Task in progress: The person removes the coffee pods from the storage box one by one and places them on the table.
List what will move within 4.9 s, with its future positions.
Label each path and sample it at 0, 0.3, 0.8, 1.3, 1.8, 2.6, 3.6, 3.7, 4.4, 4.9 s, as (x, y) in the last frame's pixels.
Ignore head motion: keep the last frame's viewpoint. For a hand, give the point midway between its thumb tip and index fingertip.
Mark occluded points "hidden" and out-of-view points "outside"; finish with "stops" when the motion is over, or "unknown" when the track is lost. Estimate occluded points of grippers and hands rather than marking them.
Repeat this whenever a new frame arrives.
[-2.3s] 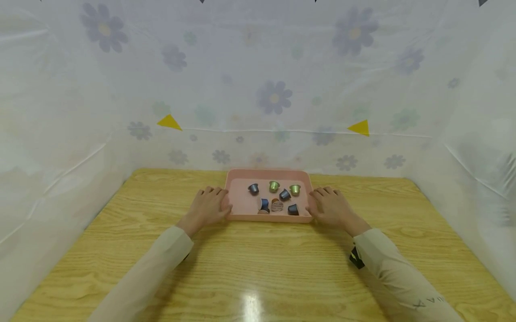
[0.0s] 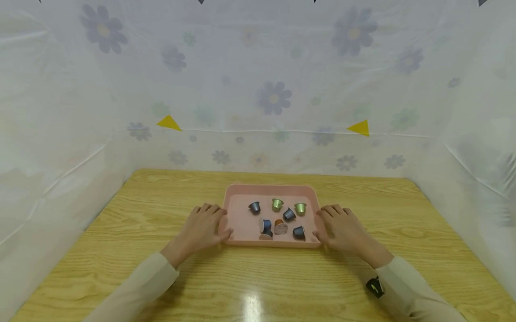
left hand: (232, 222) (232, 222) (232, 222) (232, 223) (231, 223) (231, 216) (232, 211) stops
right hand: (318, 223) (318, 223) (318, 223) (318, 223) (318, 223) (316, 212) (304, 203) (303, 204) (301, 206) (300, 208)

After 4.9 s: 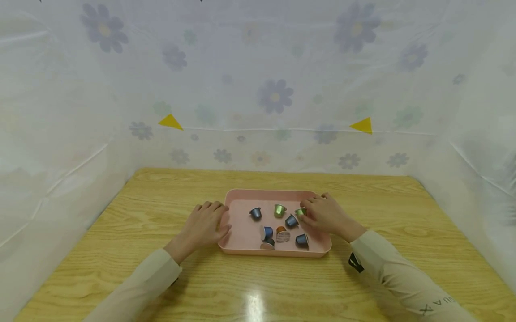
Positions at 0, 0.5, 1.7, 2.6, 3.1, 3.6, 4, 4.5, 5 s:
green coffee pod: (301, 213) (299, 214) (301, 214) (302, 210) (306, 205) (312, 200) (320, 197) (330, 197) (336, 202)
right hand: (303, 214) (301, 216) (300, 216) (301, 211) (305, 206) (312, 202) (320, 199) (330, 198) (335, 204)

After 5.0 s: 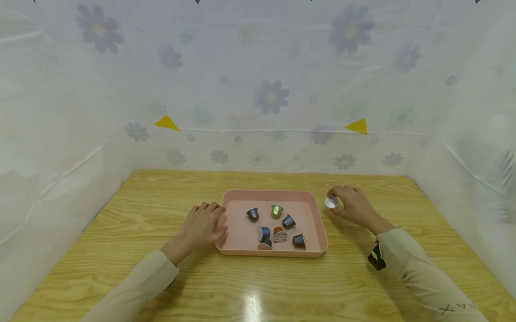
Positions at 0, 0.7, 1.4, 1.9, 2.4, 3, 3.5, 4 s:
right hand: (332, 204) (334, 208) (336, 208) (335, 207) (331, 202) (320, 205) (311, 210) (301, 217)

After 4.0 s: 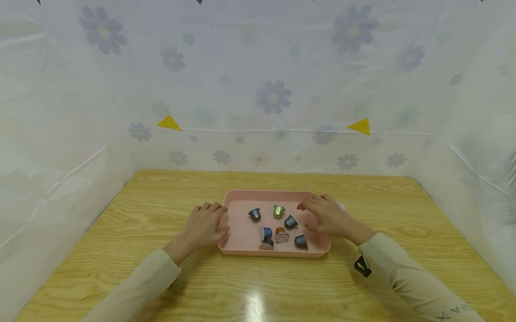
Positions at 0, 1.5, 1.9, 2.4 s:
right hand: (304, 217) (293, 222) stops

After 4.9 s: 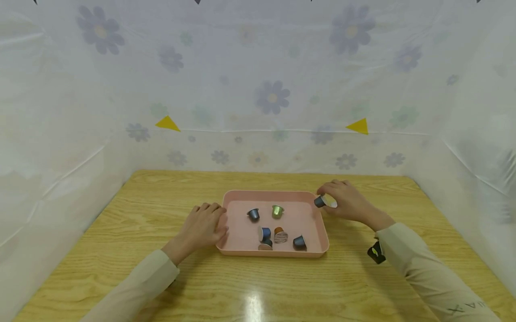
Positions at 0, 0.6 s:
dark blue coffee pod: (321, 201) (334, 200)
right hand: (322, 202) (335, 200)

